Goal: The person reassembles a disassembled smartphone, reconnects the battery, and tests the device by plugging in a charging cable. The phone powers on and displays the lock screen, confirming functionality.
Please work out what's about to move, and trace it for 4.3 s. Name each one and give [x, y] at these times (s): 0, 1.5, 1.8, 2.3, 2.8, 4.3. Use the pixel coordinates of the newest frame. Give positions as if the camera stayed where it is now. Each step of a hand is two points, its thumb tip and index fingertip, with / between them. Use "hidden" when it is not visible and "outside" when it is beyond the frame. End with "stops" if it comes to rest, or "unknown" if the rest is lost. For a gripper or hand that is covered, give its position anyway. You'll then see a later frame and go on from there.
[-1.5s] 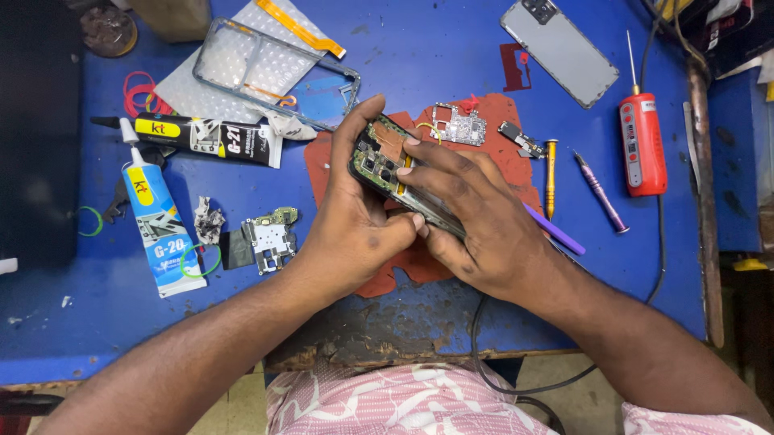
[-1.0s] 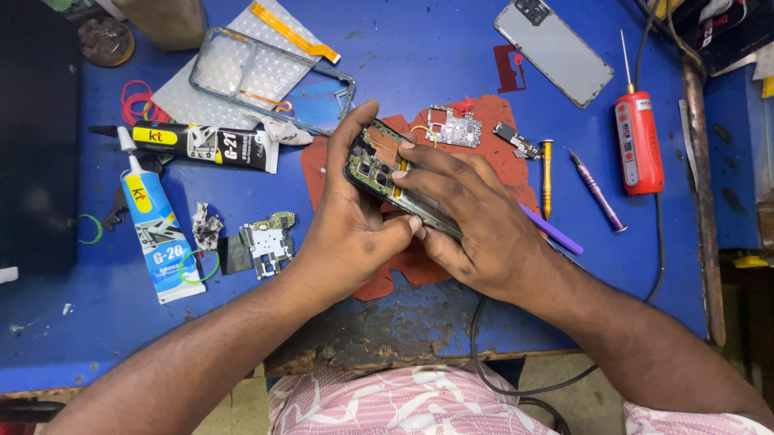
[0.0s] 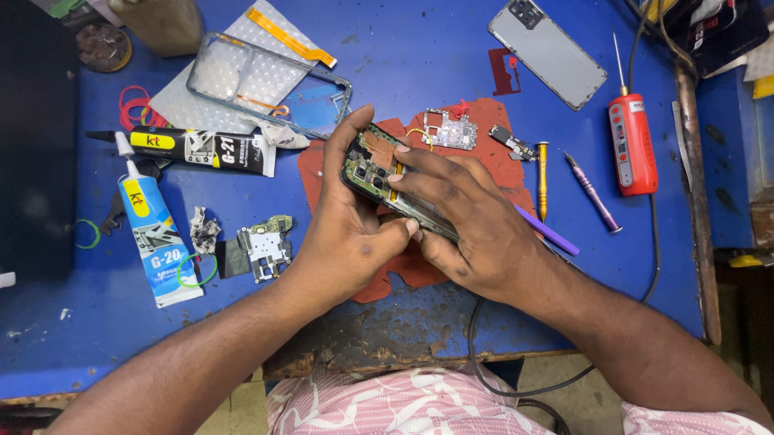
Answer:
opened Vivo smartphone: [402, 185] [428, 163] [390, 139] [401, 133] [391, 141] [348, 163]
left hand: [407, 225]/[365, 111] [404, 188]/[398, 166] [373, 158]/[360, 159] [378, 168]/[381, 150] [392, 187]/[411, 173] [386, 195]/[397, 146]
right hand: [415, 235]/[396, 176] [484, 180]/[438, 129] [433, 200]/[416, 156] [431, 201]/[419, 161] [422, 207]/[409, 167] [445, 215]/[443, 197]

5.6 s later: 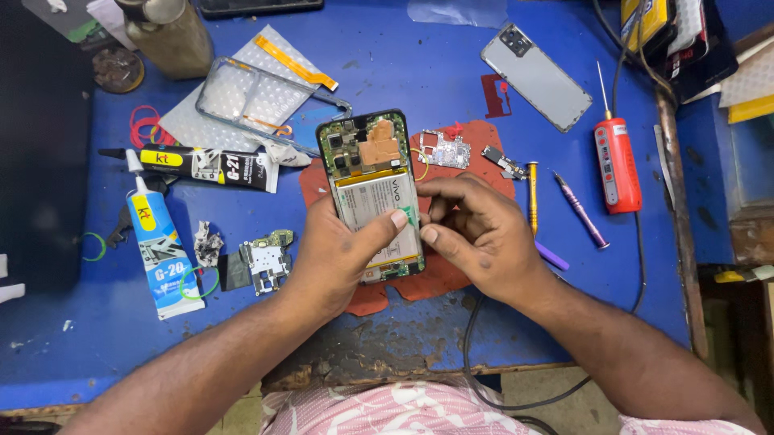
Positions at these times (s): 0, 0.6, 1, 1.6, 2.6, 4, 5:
opened Vivo smartphone: [373, 196] [377, 197] [389, 204] [386, 200] [390, 203] [385, 206] [401, 218]
left hand: [399, 217]/[403, 196] [398, 223]/[401, 195] [400, 226]/[402, 196] [392, 224]/[393, 189] [394, 227]/[398, 192] [412, 235]/[404, 199] [420, 247]/[424, 217]
right hand: [431, 232]/[421, 189] [432, 228]/[423, 200] [425, 235]/[425, 205] [430, 230]/[430, 211] [427, 234]/[426, 219] [418, 233]/[437, 224] [434, 221]/[439, 217]

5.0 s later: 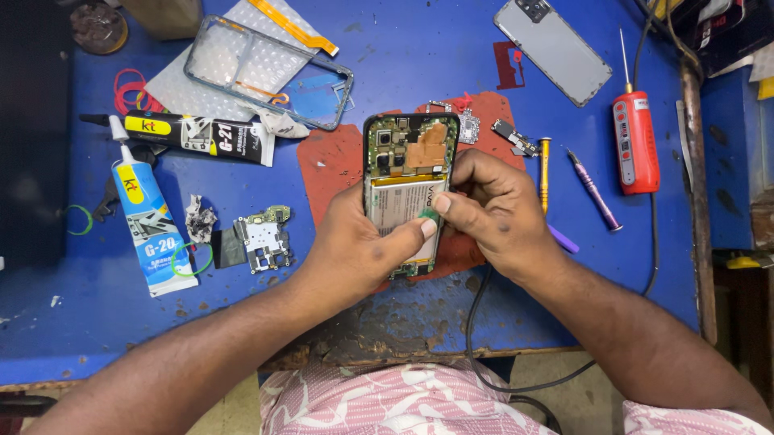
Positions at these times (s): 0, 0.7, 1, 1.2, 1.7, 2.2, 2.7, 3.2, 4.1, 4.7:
opened Vivo smartphone: [406, 195] [396, 189] [383, 179] [376, 175] [373, 175] [375, 177] [374, 177] [374, 177] [402, 200] [378, 177]
left hand: [427, 226]/[432, 194] [418, 216]/[422, 189] [406, 202]/[417, 176] [402, 199]/[417, 173] [400, 204]/[414, 173] [412, 201]/[417, 179] [412, 202]/[416, 175] [412, 205]/[416, 178] [428, 225]/[426, 196] [403, 201]/[415, 174]
right hand: [442, 199]/[447, 194] [434, 199]/[426, 177] [424, 213]/[413, 157] [416, 229]/[409, 148] [416, 241]/[407, 147] [414, 241]/[404, 151] [416, 244]/[403, 152] [422, 249]/[410, 152] [437, 201]/[425, 184] [417, 228]/[409, 149]

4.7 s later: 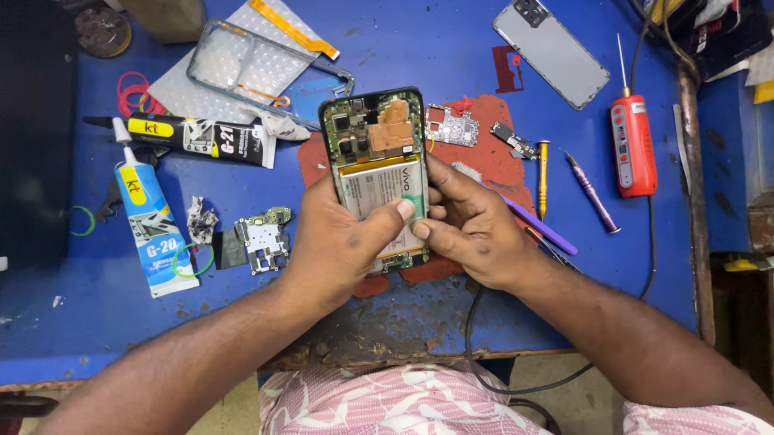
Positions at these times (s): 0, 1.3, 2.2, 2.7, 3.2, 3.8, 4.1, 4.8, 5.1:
opened Vivo smartphone: [379, 180] [346, 152] [373, 147] [329, 129] [333, 130] [333, 132] [333, 131] [337, 135] [338, 135]
left hand: [403, 204]/[414, 177] [350, 167]/[382, 130] [309, 139]/[407, 120] [255, 120]/[380, 99] [258, 114]/[381, 103] [259, 117]/[377, 103] [262, 116]/[378, 103] [268, 119]/[379, 109] [270, 121]/[380, 111]
right hand: [417, 231]/[408, 153] [399, 234]/[396, 160] [401, 225]/[396, 159] [450, 181]/[451, 155] [490, 141]/[489, 133] [446, 214]/[448, 184] [447, 210]/[443, 176] [452, 204]/[444, 168] [451, 202]/[449, 168]

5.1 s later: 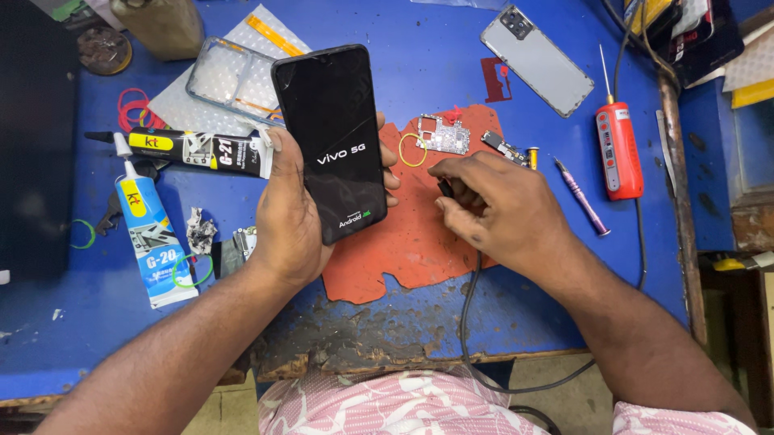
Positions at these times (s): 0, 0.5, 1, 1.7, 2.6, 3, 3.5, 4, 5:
opened Vivo smartphone: [331, 144] [333, 145] [334, 146] [336, 149] [341, 152] [350, 156] [357, 158] [358, 156] [347, 145]
left hand: [267, 131]/[371, 121] [268, 133]/[372, 123] [272, 133]/[373, 124] [276, 136]/[372, 126] [280, 131]/[378, 128] [290, 133]/[387, 136] [304, 144]/[389, 149] [307, 145]/[387, 149] [292, 129]/[378, 135]

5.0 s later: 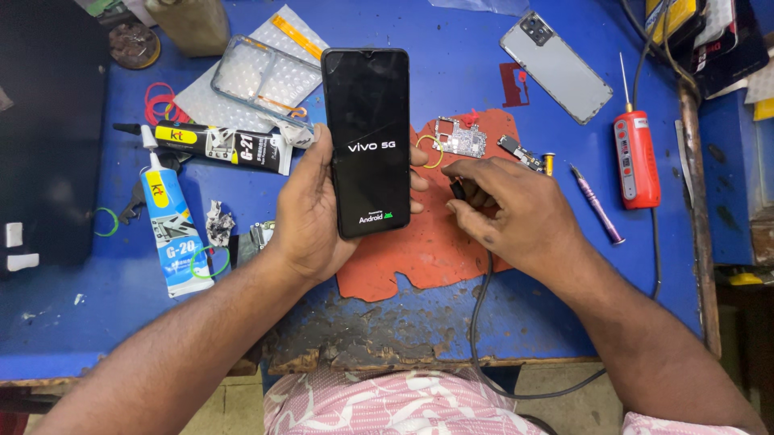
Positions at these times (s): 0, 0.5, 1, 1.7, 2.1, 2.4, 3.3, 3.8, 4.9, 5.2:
opened Vivo smartphone: [368, 141] [369, 141] [369, 143] [344, 121] [342, 121] [345, 123] [353, 127] [356, 130] stops
black charging cable: [473, 332] [474, 331] [474, 332] [470, 330] [469, 329] [466, 329] [467, 335] [466, 335] [469, 321] [482, 317]
left hand: [316, 124]/[399, 133] [315, 126]/[398, 130] [311, 124]/[406, 139] [289, 119]/[388, 122] [287, 119]/[384, 120] [287, 120]/[388, 124] [295, 123]/[392, 126] [302, 125]/[394, 128] stops
right hand: [454, 208]/[457, 169] [456, 208]/[459, 171] [454, 210]/[456, 172] [457, 216]/[453, 195] [463, 223]/[461, 206] [463, 223]/[461, 207] [471, 236]/[484, 229] [471, 235]/[482, 228] [469, 204]/[460, 182] [468, 203]/[463, 184]

